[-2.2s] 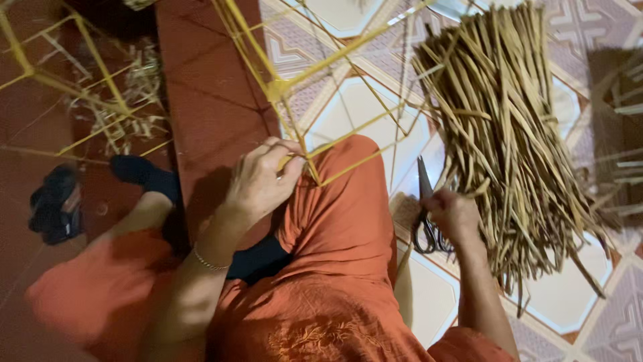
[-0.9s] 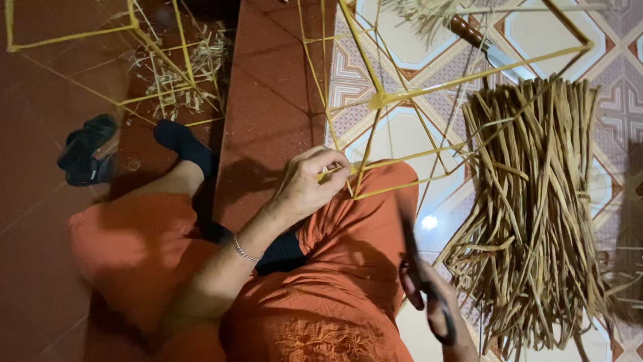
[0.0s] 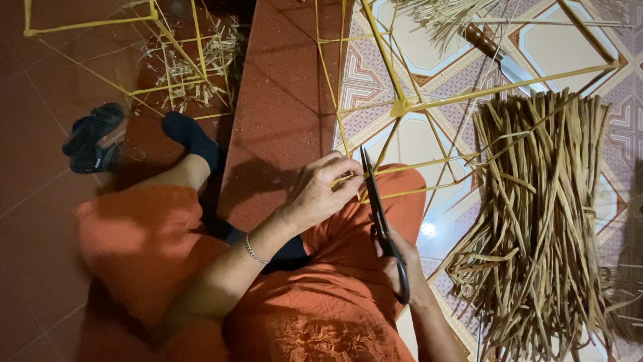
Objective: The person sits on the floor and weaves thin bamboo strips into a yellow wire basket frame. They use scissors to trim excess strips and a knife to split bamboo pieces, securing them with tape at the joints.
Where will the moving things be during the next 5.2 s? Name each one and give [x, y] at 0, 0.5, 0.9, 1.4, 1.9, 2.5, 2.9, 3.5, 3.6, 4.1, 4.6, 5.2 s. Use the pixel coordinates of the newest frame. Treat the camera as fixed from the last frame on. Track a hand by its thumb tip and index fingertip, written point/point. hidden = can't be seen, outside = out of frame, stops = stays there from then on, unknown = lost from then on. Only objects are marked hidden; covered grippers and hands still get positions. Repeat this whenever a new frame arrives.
black-handled scissors: [382, 226] [387, 237] [440, 267] [439, 286] [436, 292] [436, 298] stops
yellow wire basket frame: [427, 85] [426, 83] [428, 82] [432, 91] [426, 101] [422, 91] [420, 82] [440, 57] [441, 57] [437, 56] [437, 56] [428, 60]
roll of yellow tape: [340, 183] [328, 192] [345, 211] [362, 201] [349, 200] hidden hidden hidden hidden [321, 183] [350, 193] [370, 199]
left hand: [358, 179]/[357, 174] [344, 190]/[343, 189] [363, 206]/[362, 202] [378, 192]/[377, 191] [363, 193]/[361, 194] [368, 184]/[365, 183] [370, 182]/[366, 183] [378, 184]/[377, 179] [379, 187]/[377, 183] [363, 193]/[347, 202] [380, 193]/[375, 190] [378, 154]/[382, 149]
right hand: [387, 254]/[377, 220] [383, 273]/[385, 224] [420, 279]/[444, 256] [432, 310]/[450, 295] [435, 291]/[452, 282] [362, 192]/[365, 185] [359, 198]/[364, 196] [436, 137]/[447, 124] [424, 112]/[422, 101] [420, 111]/[420, 102] [415, 117]/[413, 114] [410, 129]/[400, 121]

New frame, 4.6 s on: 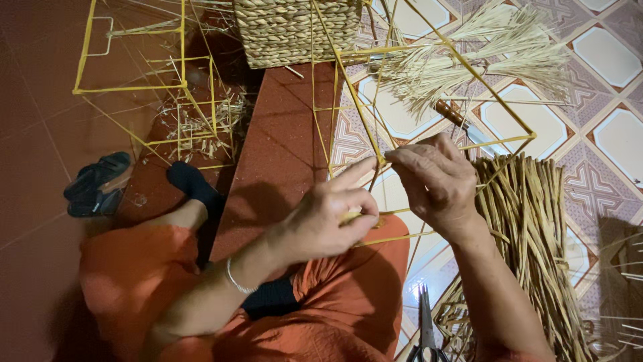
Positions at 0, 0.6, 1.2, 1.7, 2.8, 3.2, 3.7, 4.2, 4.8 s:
yellow wire basket frame: [407, 119] [399, 122] [397, 124] [398, 124] [399, 131] [408, 128] [412, 149] stops
roll of yellow tape: [348, 216] [359, 225] [356, 221] [355, 215] [291, 285] [301, 270] [302, 233] [325, 239] [360, 275]
left hand: [371, 215]/[367, 213] [368, 185]/[371, 183] [371, 185]/[375, 180] [362, 180]/[361, 180] [308, 257]/[319, 262] [308, 265]/[314, 230] [308, 263]/[307, 233] [302, 256]/[305, 238] [324, 260]/[337, 256]
right hand: [395, 157]/[394, 154] [391, 167]/[384, 160] [477, 138]/[481, 128] [500, 127]/[494, 119] [342, 288]/[330, 270] [322, 265]/[327, 259] [318, 251]/[308, 242] [309, 264]/[317, 244] [367, 274]/[369, 262]

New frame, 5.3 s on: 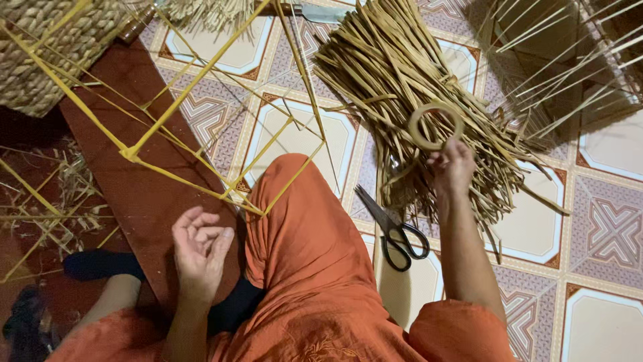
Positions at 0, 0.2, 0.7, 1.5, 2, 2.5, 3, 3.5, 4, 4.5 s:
yellow wire basket frame: [206, 101] [206, 101] [195, 98] [17, 124] outside outside [21, 219] [35, 222] [34, 215] outside
left hand: [228, 233]/[203, 209] [238, 221]/[214, 199] [249, 207]/[248, 204] outside outside outside outside outside outside outside
right hand: [450, 139]/[448, 142] [456, 136]/[462, 133] [337, 147]/[337, 130] [218, 150]/[211, 144] [82, 343]/[60, 326] [196, 119]/[203, 101] [227, 101]/[224, 111] [245, 98]/[247, 120] [230, 112]/[241, 92] [188, 236]/[194, 240]

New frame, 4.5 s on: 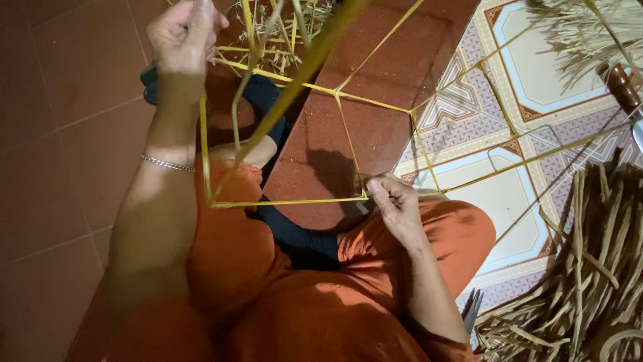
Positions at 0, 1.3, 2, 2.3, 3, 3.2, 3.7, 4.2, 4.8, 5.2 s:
yellow wire basket frame: [372, 85] [417, 83] [421, 82] [415, 82] [398, 76] [398, 75] [406, 76] [413, 85] stops
left hand: [203, 2]/[221, 27] [241, 15]/[250, 41] [240, 14]/[244, 43] [243, 20]/[246, 45] [249, 26]/[253, 48] [248, 25]/[252, 48] [250, 22]/[244, 49] [249, 18]/[246, 47] [245, 21]/[250, 45] [242, 22]/[248, 42]
right hand: [372, 185]/[368, 190] [344, 81]/[358, 93] [351, 91]/[362, 103] [375, 75]/[377, 84] outside outside outside [352, 117]/[357, 124] [357, 100]/[352, 107] [353, 102]/[348, 106]

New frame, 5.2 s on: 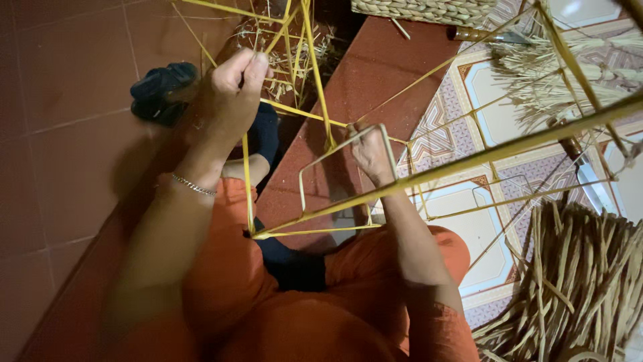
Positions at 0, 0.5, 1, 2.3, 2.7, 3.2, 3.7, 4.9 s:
yellow wire basket frame: [417, 121] [411, 116] [403, 124] [404, 125] [396, 120] [424, 109] [499, 129] [561, 100]
left hand: [264, 55]/[265, 73] [260, 42]/[263, 63] [248, 42]/[256, 60] [244, 50]/[253, 74] [240, 49]/[247, 73] [266, 72]/[281, 74] [323, 61]/[345, 62] [406, 101]/[416, 94]
right hand: [350, 131]/[345, 134] [392, 194]/[386, 188] [374, 223]/[378, 209] [392, 216]/[395, 208] [512, 183]/[527, 180] [555, 195]/[529, 203] outside [617, 201]/outside

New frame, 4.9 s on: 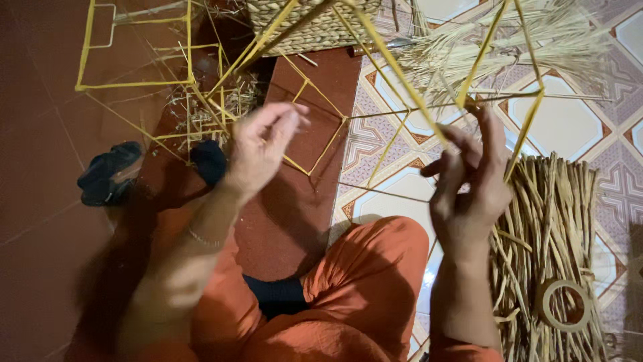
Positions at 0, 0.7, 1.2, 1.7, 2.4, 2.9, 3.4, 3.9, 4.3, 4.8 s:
yellow wire basket frame: [387, 90] [384, 124] [331, 116] [314, 100] [303, 105] [295, 110] [288, 113] [306, 108] [337, 101] [333, 97]
left hand: [295, 122]/[302, 114] [309, 157]/[319, 155] [241, 143]/[230, 120] [350, 169]/[354, 150] [355, 175]/[365, 153] [354, 170]/[360, 157] [352, 175]/[348, 173] [369, 168]/[363, 164] [296, 140]/[292, 132] [267, 145]/[258, 129]
right hand: [455, 152]/[488, 125] [467, 201]/[484, 192] [409, 188]/[404, 174] [370, 178]/[364, 169] [360, 192]/[358, 184] [361, 190]/[375, 169] [358, 195]/[361, 173] [372, 187]/[372, 169] [389, 181]/[391, 164] [389, 180]/[391, 163]

